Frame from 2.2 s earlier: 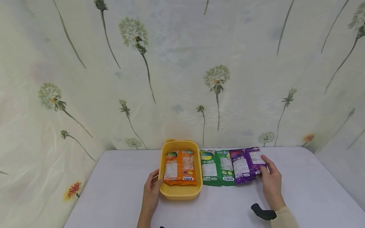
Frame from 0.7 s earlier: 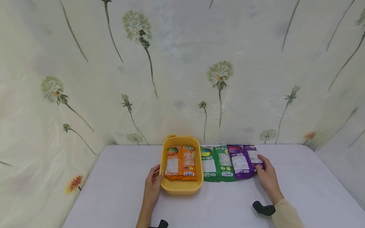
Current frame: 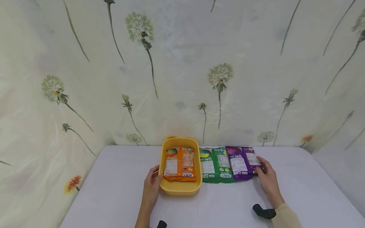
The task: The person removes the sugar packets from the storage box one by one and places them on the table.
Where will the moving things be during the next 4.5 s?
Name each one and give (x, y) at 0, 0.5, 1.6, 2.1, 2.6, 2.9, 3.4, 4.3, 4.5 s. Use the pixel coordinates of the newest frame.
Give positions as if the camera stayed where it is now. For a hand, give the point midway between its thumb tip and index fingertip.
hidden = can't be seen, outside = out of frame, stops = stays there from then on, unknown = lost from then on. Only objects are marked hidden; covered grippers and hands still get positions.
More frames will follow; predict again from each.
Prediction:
right hand: (263, 160) (261, 158) (232, 155) (219, 155) (204, 156) (195, 160) (190, 161) stops

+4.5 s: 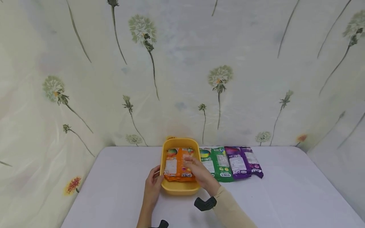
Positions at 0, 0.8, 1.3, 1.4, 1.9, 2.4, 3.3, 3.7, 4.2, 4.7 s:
orange candy packet: (180, 164) (179, 166) (178, 165) (179, 164) (178, 163) (184, 162) (198, 169) (205, 171) (217, 178) (223, 188)
right hand: (191, 159) (189, 162) (189, 159) (190, 159) (192, 157) (200, 157) (214, 162) (222, 166) (235, 172) (240, 182)

